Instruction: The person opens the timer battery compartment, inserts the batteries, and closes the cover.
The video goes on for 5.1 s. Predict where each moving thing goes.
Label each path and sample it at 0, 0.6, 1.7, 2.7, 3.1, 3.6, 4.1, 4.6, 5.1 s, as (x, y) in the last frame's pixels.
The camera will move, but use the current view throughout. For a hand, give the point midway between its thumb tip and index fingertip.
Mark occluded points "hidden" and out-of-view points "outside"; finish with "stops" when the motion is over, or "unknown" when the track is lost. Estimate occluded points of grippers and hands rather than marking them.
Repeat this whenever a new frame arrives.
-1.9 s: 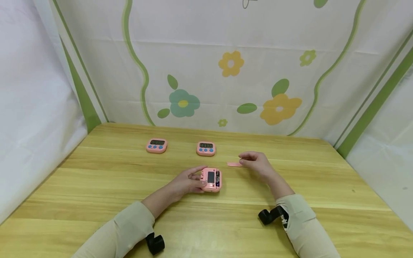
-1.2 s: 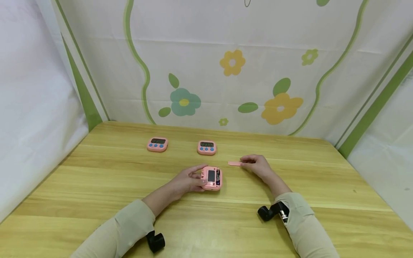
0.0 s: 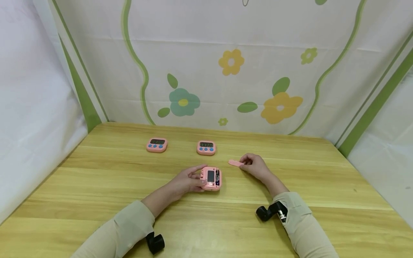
pink battery cover: (236, 163) (238, 159) (239, 161) (230, 166) (222, 172) (220, 176) (218, 176) (218, 177) hidden
right hand: (240, 165) (241, 159) (241, 161) (231, 162) (223, 169) (220, 172) (217, 173) stops

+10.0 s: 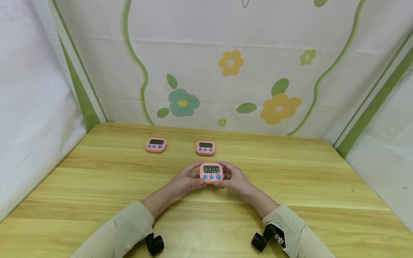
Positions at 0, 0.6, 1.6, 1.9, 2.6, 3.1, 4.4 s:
pink digital timer: (211, 173) (213, 174) (245, 151) (249, 150) (253, 153) stops
right hand: (214, 174) (215, 175) (248, 153) (252, 151) (257, 153) stops

